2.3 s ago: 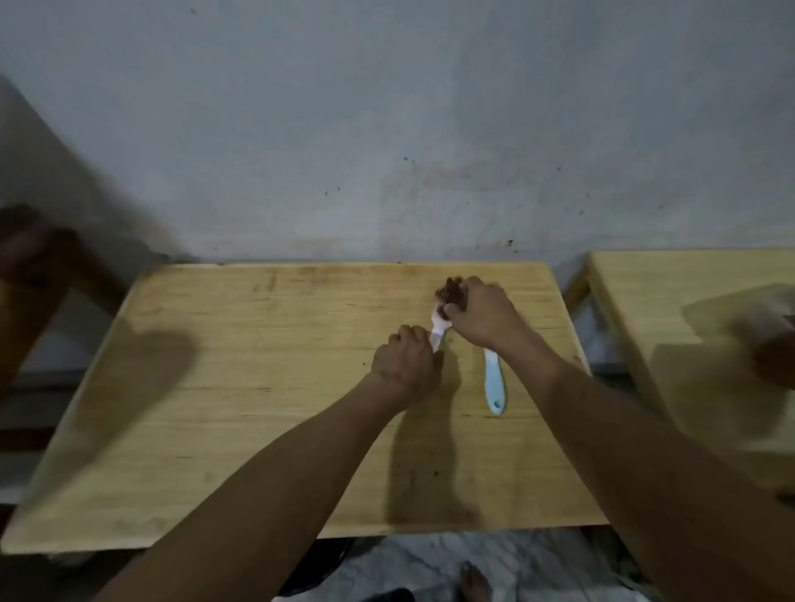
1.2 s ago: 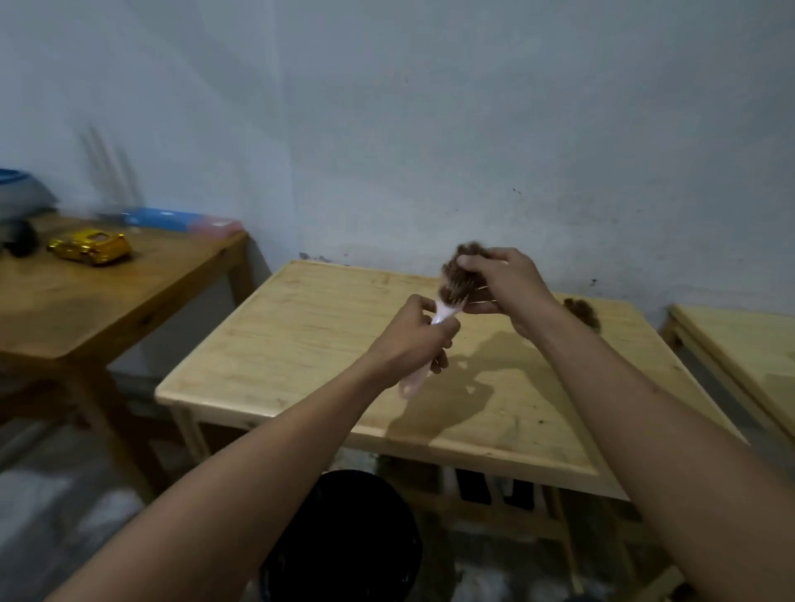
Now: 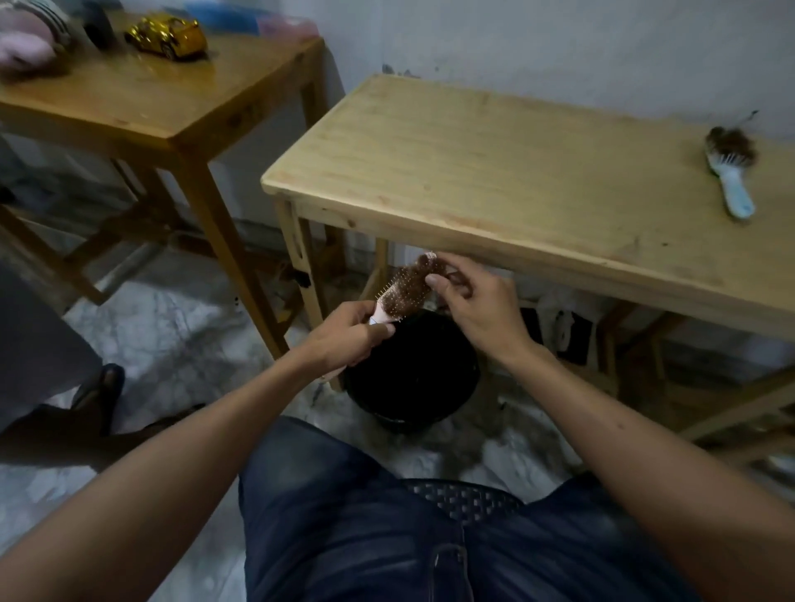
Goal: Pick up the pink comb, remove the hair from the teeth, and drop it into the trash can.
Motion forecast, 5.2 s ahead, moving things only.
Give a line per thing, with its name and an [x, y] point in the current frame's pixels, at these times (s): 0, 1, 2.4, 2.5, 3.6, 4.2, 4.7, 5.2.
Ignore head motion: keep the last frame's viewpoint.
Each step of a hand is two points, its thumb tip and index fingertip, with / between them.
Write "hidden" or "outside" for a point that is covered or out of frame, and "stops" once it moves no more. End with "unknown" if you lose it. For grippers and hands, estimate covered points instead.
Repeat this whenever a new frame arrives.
pink comb: [381, 315] [375, 332] [357, 314] [357, 313] [340, 309] [389, 310] [351, 314] [385, 311]
clump of brown hair: [409, 288] [393, 313] [372, 302] [372, 301] [351, 302] [403, 309] [362, 311] [394, 311]
left hand: [392, 326]/[395, 327] [377, 345]/[373, 352] [357, 336]/[352, 333] [359, 334]/[354, 334] [341, 331]/[332, 327] [384, 330]/[375, 321] [348, 338]/[338, 325] [383, 333]/[377, 328]
right hand: [432, 277]/[436, 256] [430, 324]/[434, 291] [432, 308]/[430, 310] [429, 309]/[427, 314] [437, 309]/[433, 311] [409, 320]/[407, 305] [445, 298]/[440, 297] [403, 316]/[403, 322]

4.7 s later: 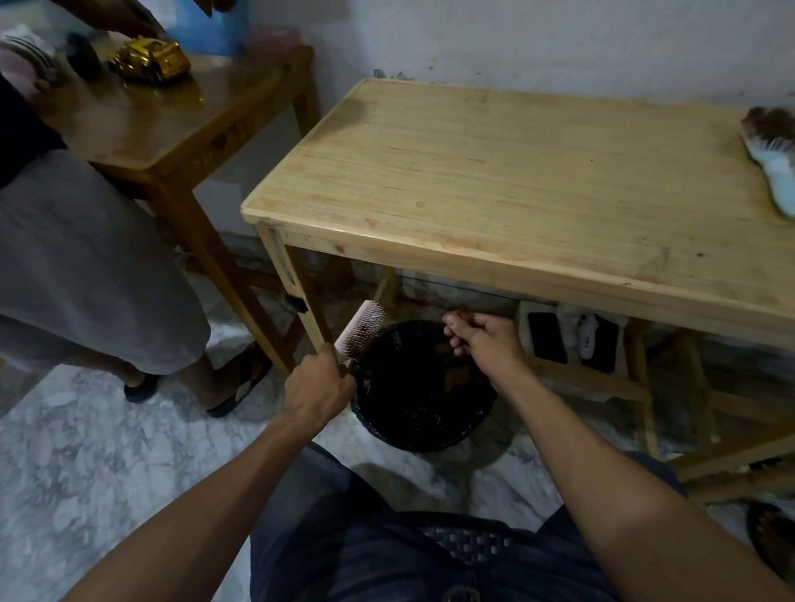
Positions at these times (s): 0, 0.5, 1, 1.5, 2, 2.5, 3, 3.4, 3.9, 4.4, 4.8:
pink comb: [349, 343] [385, 339] [350, 341] [391, 341] [394, 339] [390, 345] [376, 351] [370, 351] [374, 353] [388, 340] [369, 352]
clump of brown hair: [360, 339] [394, 338] hidden hidden hidden hidden hidden hidden hidden hidden hidden
left hand: [347, 369]/[336, 355] [383, 363]/[377, 356] [352, 364]/[346, 361] [389, 361]/[384, 352] [388, 359]/[384, 345] [378, 370]/[370, 351] [369, 379]/[358, 356] [363, 374]/[355, 358] [361, 370]/[356, 354] [366, 354]/[364, 341] [351, 364]/[347, 352]
right hand: [449, 320]/[444, 320] [403, 344]/[404, 351] [438, 340]/[436, 348] [437, 352]/[435, 319] [430, 338]/[424, 346] [454, 320]/[443, 326] [444, 326]/[434, 332] [451, 327]/[441, 333] [442, 354]/[436, 343] [425, 360]/[426, 320] [441, 327]/[431, 335]

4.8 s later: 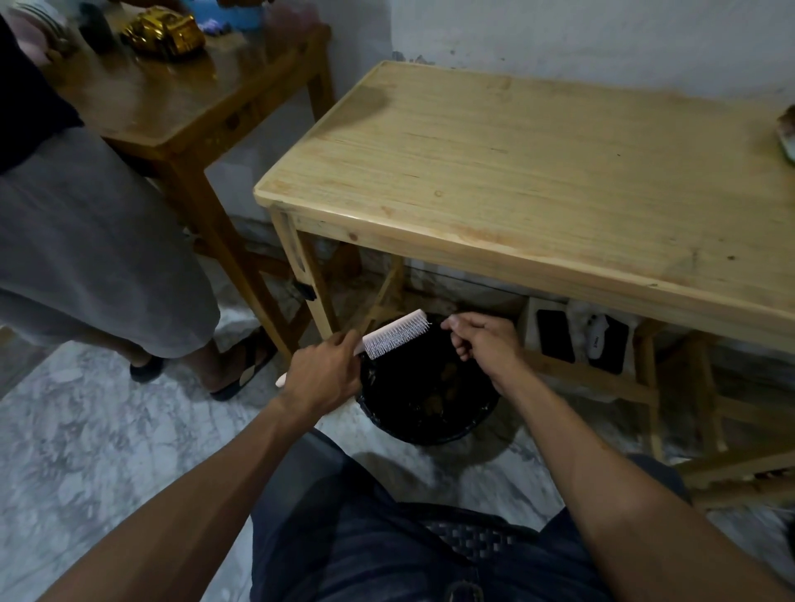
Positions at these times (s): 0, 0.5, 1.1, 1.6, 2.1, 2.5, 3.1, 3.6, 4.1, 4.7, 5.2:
pink comb: [378, 343] [352, 345] [381, 347] [346, 325] [354, 281] [361, 297] [357, 301] [342, 310] [339, 325] [341, 333] [356, 327]
left hand: [359, 354]/[356, 341] [341, 363]/[332, 345] [383, 368]/[376, 358] [345, 380]/[338, 364] [357, 327]/[354, 319] [361, 345]/[355, 338] [354, 354]/[348, 332] [340, 355]/[339, 333] [333, 372]/[328, 348] [334, 375]/[332, 358] [356, 367]/[349, 366]
right hand: [452, 321]/[442, 328] [455, 308]/[445, 311] [409, 315]/[416, 314] [367, 273]/[369, 275] [393, 250]/[408, 238] [380, 270]/[376, 258] [382, 268]/[380, 263] [382, 290]/[374, 299] [415, 306]/[414, 334] [411, 312]/[406, 330] [378, 288]/[376, 300]

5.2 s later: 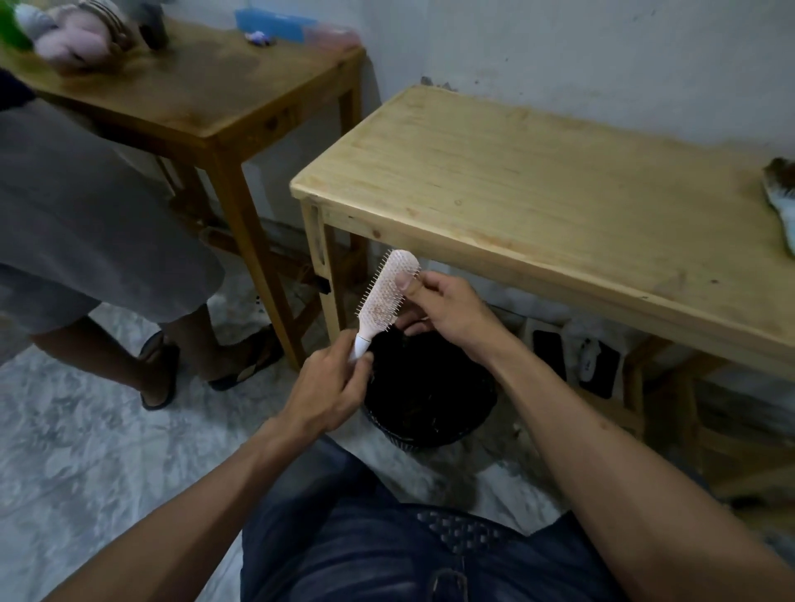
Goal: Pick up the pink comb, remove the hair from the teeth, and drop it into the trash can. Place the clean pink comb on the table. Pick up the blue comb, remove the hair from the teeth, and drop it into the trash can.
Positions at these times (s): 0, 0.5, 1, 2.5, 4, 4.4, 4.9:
pink comb: [375, 313] [414, 183] [525, 115] [515, 127] stops
light blue comb: [785, 209] [785, 209] [785, 209] hidden [515, 251] [424, 327] [406, 369]
clump of brown hair: [781, 175] [781, 175] [781, 175] [781, 175] [544, 222] [459, 311] [438, 364]
left hand: [370, 351]/[363, 350] [403, 227]/[390, 196] [521, 136]/[504, 145] [608, 132]/[580, 119] [537, 262]/[531, 270] [456, 347]/[434, 352] [423, 378]/[393, 400]
right hand: [397, 280]/[394, 291] [439, 136]/[441, 139] [536, 129]/[530, 132] [638, 79]/[664, 85] [585, 194]/[568, 181] [488, 296]/[483, 283] [478, 338]/[476, 344]

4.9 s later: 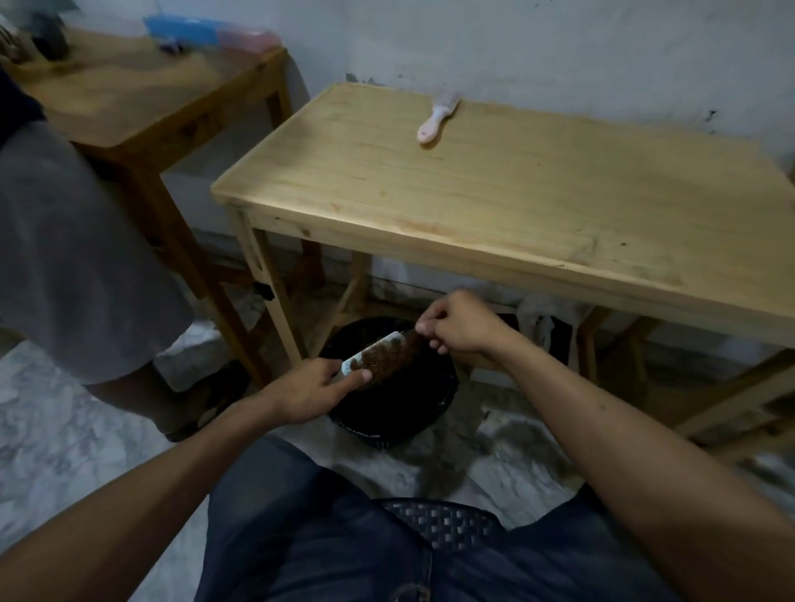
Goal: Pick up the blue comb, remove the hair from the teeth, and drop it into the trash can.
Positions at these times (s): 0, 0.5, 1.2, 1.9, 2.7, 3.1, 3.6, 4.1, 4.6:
light blue comb: [354, 365] [304, 344] [339, 322] [318, 312] [320, 319] [350, 317] [308, 308] [349, 310] [344, 320]
clump of brown hair: [390, 356] [322, 341] [358, 320] [328, 317] [326, 322] [360, 325] [314, 313] [359, 320] [353, 327]
left hand: [368, 371]/[342, 398] [317, 352]/[293, 375] [353, 328]/[330, 358] [331, 319]/[308, 353] [314, 336]/[315, 353] [341, 330]/[337, 344] [309, 322]/[307, 338] [343, 324]/[337, 334] [338, 334]/[332, 338]
right hand: [422, 325]/[420, 331] [452, 297]/[447, 303] [407, 346]/[402, 315] [409, 322]/[402, 318] [421, 305]/[416, 309] [381, 334]/[381, 308] [408, 304]/[403, 310] [366, 317]/[363, 323] [380, 313]/[380, 320]

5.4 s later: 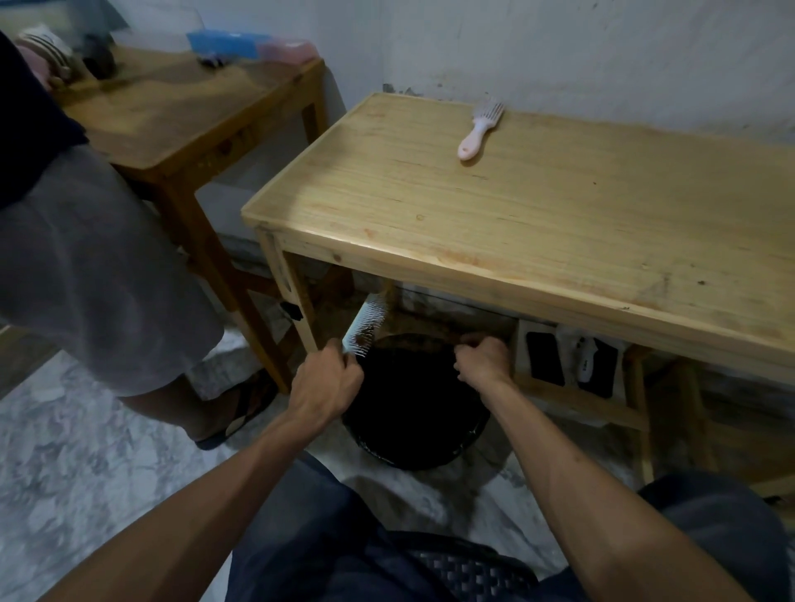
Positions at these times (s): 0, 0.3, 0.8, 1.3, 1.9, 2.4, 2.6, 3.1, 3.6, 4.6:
light blue comb: [356, 339] [383, 343] [378, 341] [373, 344] [382, 369] [389, 370] [383, 361] [380, 365] [367, 373] [500, 150]
clump of brown hair: [365, 336] [395, 342] [430, 362] hidden hidden hidden hidden hidden hidden hidden
left hand: [350, 351]/[346, 361] [375, 356]/[370, 367] [371, 353]/[368, 358] [369, 355]/[363, 365] [380, 379]/[370, 391] [375, 386]/[373, 372] [378, 378]/[370, 383] [374, 378]/[372, 389] [370, 394]/[360, 394] [494, 207]/[475, 175]
right hand: [454, 342]/[453, 349] [387, 348]/[389, 351] [433, 333]/[427, 342] [412, 345]/[419, 336] [435, 336]/[425, 348] [429, 336]/[425, 339] [445, 327]/[441, 329] [430, 347]/[426, 350] [389, 339]/[396, 328] [518, 123]/[511, 129]

